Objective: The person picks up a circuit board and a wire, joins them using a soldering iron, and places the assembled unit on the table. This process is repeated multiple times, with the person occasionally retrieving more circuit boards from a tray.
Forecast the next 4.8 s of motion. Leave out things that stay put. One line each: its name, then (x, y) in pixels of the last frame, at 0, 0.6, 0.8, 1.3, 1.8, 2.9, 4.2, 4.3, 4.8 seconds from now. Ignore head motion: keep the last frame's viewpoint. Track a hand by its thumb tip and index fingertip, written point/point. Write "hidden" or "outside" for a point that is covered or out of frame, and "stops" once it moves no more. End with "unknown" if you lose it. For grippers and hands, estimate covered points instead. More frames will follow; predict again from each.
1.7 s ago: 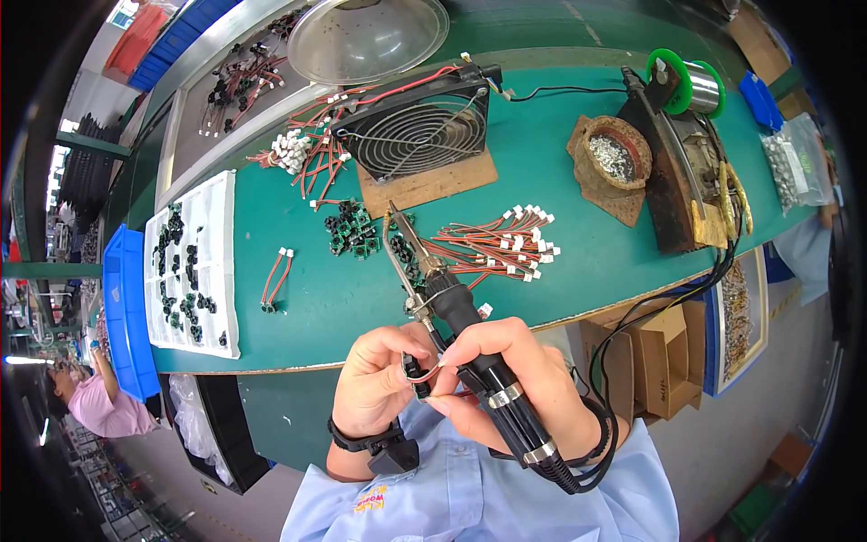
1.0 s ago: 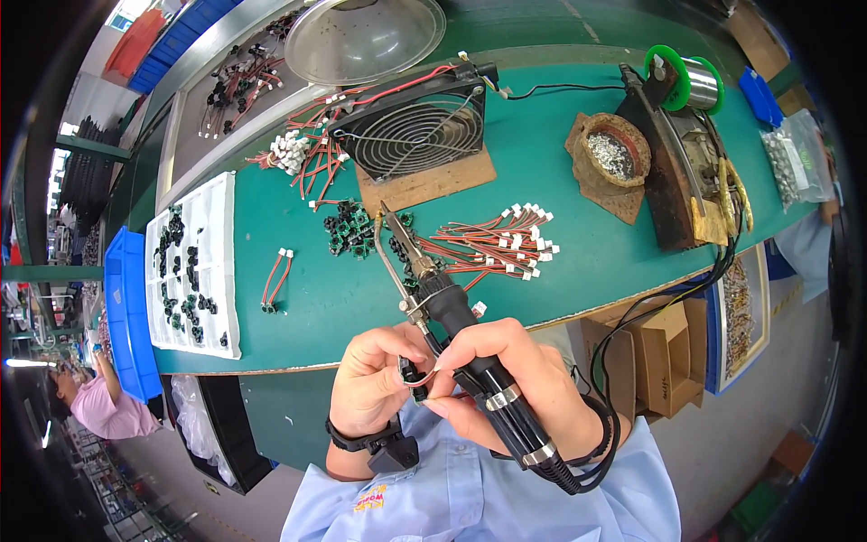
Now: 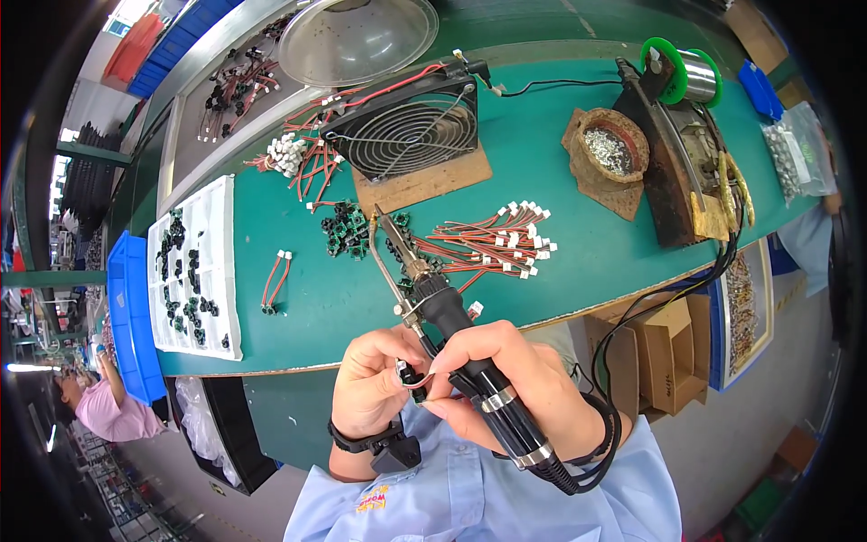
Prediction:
black soldering iron: (447, 313) (449, 309) (447, 311) (463, 299) (514, 271) (510, 390) (510, 398) (511, 398) (550, 385)
small green circuit board: (411, 380) (416, 382) (415, 382) (418, 370) (392, 364) (356, 320) (345, 327) stops
red and black wire with white plug: (434, 368) (440, 368) (437, 372) (438, 362) (399, 339) (334, 294) (322, 302) (323, 302) (329, 307)
red and black wire with white plug: (458, 396) (462, 393) (461, 395) (462, 379) (463, 349) (405, 290) (399, 293) (400, 293) (407, 293)
right hand: (436, 403)/(448, 357) (441, 404)/(451, 355) (442, 402)/(449, 358) (453, 387)/(452, 342) (466, 370)/(498, 303) (503, 421)/(502, 391) (502, 430)/(501, 401) (502, 430)/(502, 400) (531, 425)/(551, 390)

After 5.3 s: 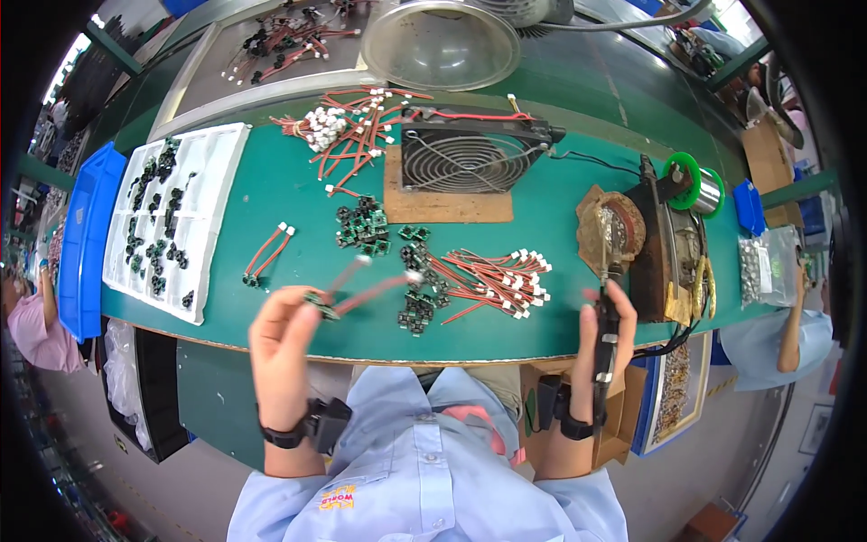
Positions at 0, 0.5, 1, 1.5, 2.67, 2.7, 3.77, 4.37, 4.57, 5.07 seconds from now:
black soldering iron: (607, 314) (500, 291) (530, 321) (525, 325) (512, 316) (509, 318) (496, 318) stops
small green circuit board: (322, 305) (254, 276) stops
red and black wire with white plug: (344, 276) (258, 243) stops
red and black wire with white plug: (374, 290) (281, 249) stops
small green circuit board: hidden hidden hidden (418, 314) (448, 389) (445, 391) stops
red and black wire with white plug: hidden hidden (484, 347) (493, 358) (490, 392) stops
left hand: (306, 310)/(308, 295) (268, 303)/(256, 281) (446, 351)/(446, 327) (417, 326)/(411, 317) (435, 383)/(446, 360) (433, 385)/(444, 362) (423, 386)/(433, 365) stops
right hand: (586, 309)/(607, 291) (487, 329)/(484, 307) (499, 344)/(514, 342) (484, 357)/(509, 354) (463, 392)/(510, 357) (460, 393)/(504, 362) (444, 400)/(493, 367) stops

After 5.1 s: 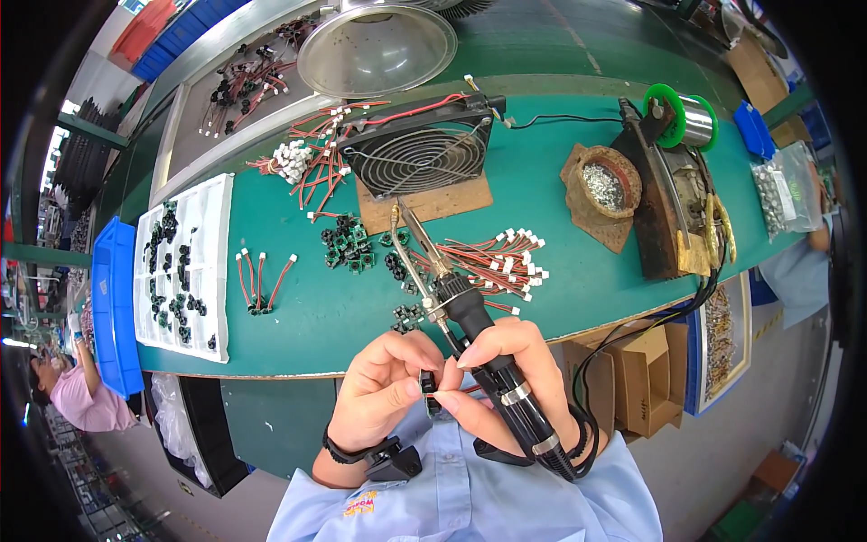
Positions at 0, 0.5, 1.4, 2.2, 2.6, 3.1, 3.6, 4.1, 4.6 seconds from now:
black soldering iron: (466, 308) (468, 308) (466, 310) (465, 309) (467, 308) (467, 313) (508, 281) (524, 389) (503, 404)
small green circuit board: (429, 392) (428, 392) (426, 392) (425, 391) (428, 392) (434, 397) (433, 373) (409, 331) (401, 328)
red and black wire with white plug: (469, 390) (470, 391) (467, 393) (466, 390) (468, 390) (471, 390) (472, 355) (439, 302) (432, 294)
left hand: (412, 389)/(420, 367) (413, 389)/(420, 365) (411, 388)/(415, 368) (411, 387)/(414, 366) (415, 387)/(418, 367) (418, 398)/(418, 373) (430, 377)/(415, 358) (405, 332)/(389, 325) (401, 331)/(385, 327)
right hand: (439, 400)/(465, 356) (439, 400)/(467, 357) (440, 395)/(470, 361) (443, 396)/(459, 358) (445, 394)/(464, 358) (451, 399)/(472, 360) (456, 372)/(486, 324) (503, 439)/(532, 390) (491, 432)/(493, 414)

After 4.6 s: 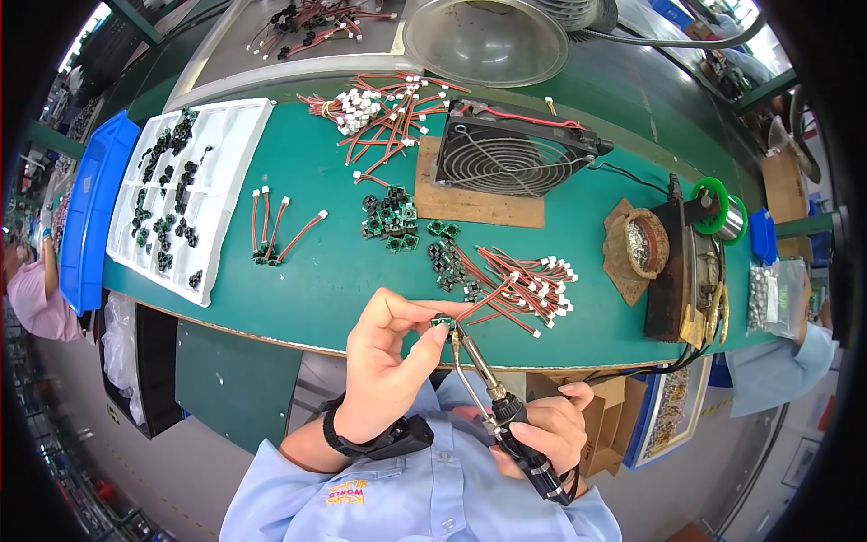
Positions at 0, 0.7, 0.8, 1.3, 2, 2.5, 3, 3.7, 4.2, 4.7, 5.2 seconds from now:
black soldering iron: (512, 420) (510, 419) (510, 419) (507, 419) (510, 423) (512, 423) (630, 331) (540, 298) (569, 321) (573, 333) (548, 333)
small green circuit board: (443, 325) (445, 325) (444, 326) (444, 326) (443, 327) (443, 326) (445, 341) (389, 319) (430, 334) (466, 370) (473, 387)
red and black wire with white plug: (485, 299) (482, 295) (482, 296) (483, 297) (483, 296) (483, 294) (492, 319) (425, 281) (459, 304) (502, 339) (507, 354)
red and black wire with white plug: hidden hidden hidden hidden hidden hidden hidden hidden (524, 338) (530, 373) (518, 383)
left hand: (440, 328)/(427, 321) (440, 332)/(432, 322) (440, 332)/(431, 322) (440, 332)/(429, 322) (441, 333)/(427, 323) (440, 332)/(425, 322) (431, 331)/(420, 323) (374, 320)/(365, 308) (413, 337)/(411, 315) (454, 377)/(492, 358) (461, 380)/(478, 364)
right hand: (489, 444)/(507, 428) (488, 442)/(505, 425) (488, 443)/(505, 426) (488, 441)/(504, 427) (487, 446)/(502, 430) (493, 446)/(511, 430) (613, 327)/(631, 312) (510, 334)/(516, 310) (517, 340)/(539, 336) (509, 371)/(553, 363) (496, 382)/(536, 362)

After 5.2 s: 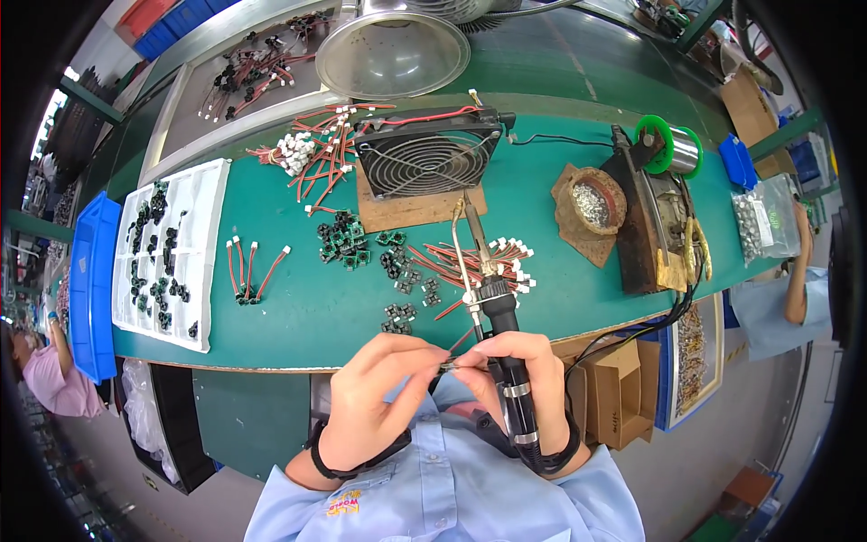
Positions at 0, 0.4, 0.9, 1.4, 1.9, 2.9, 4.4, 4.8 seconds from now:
black soldering iron: (500, 310) (476, 330) (506, 306) (488, 306) (469, 314) (468, 312) (465, 310) (488, 300)
small green circuit board: (438, 375) (437, 378) (415, 363) (428, 367) (425, 376) stops
red and black wire with white plug: (465, 339) (445, 339) (421, 340) (459, 350) (453, 358) (448, 356) (446, 364) (451, 339)
red and black wire with white plug: (481, 364) (479, 367) (477, 369) (491, 382) (473, 396) (471, 392) (469, 387) (471, 382)
left hand: (427, 372)/(436, 353) (423, 382)/(432, 370) (408, 364)/(415, 350) (418, 372)/(412, 337) (406, 368)/(427, 350) (408, 363)/(420, 341) (411, 371)/(422, 351) (408, 371)/(408, 362)
right hand: (462, 368)/(490, 340) (466, 386)/(456, 360) (466, 370)/(494, 344) (461, 387)/(492, 339) (440, 403)/(474, 356) (433, 400)/(467, 353) (438, 397)/(465, 347) (443, 396)/(479, 343)

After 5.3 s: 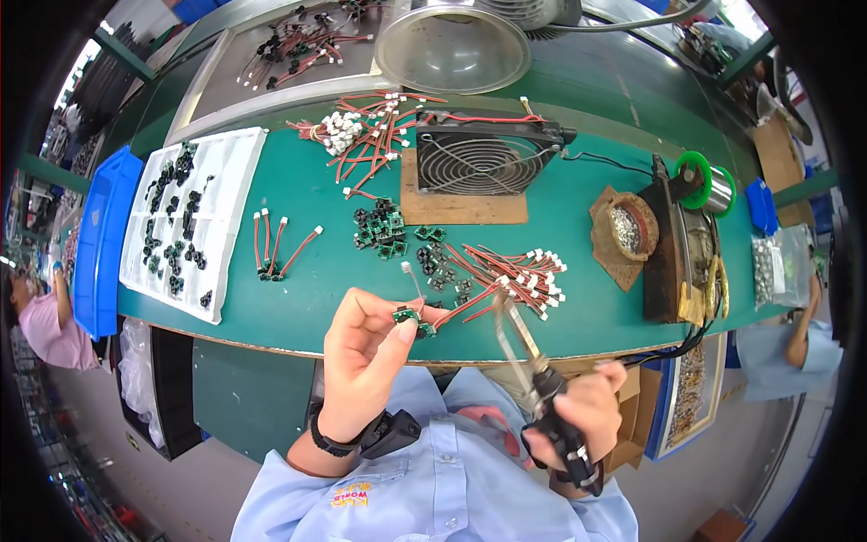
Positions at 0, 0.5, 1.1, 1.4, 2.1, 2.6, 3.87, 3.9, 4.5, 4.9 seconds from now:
black soldering iron: (550, 389) (514, 414) (517, 413) (519, 414) (517, 423) (518, 424) (522, 422) (522, 422) (581, 379) (605, 312)
small green circuit board: (413, 321) (421, 321) (426, 322) (429, 323) (429, 323) (431, 324) (422, 324) (422, 324) (421, 327) (322, 283)
red and black wire with white plug: (416, 287) (419, 282) (421, 282) (425, 284) (428, 285) (432, 287) (425, 289) (425, 289) (425, 292) (338, 249)
red and black wire with white plug: (469, 302) (471, 297) (474, 297) (478, 299) (484, 304) (488, 305) (480, 304) (480, 304) (479, 306) (378, 263)
left hand: (412, 327)/(400, 321) (417, 326)/(406, 320) (426, 328)/(407, 324) (426, 330)/(413, 325) (426, 329)/(409, 326) (429, 330)/(411, 327) (421, 330)/(408, 325) (422, 330)/(408, 325) (420, 331)/(404, 327) (313, 286)/(318, 279)
right hand: (517, 439)/(563, 393) (497, 443)/(512, 419) (501, 444)/(513, 419) (502, 444)/(515, 422) (499, 447)/(508, 432) (501, 449)/(513, 430) (504, 461)/(525, 433) (504, 459)/(523, 433) (552, 401)/(585, 374) (574, 325)/(588, 310)

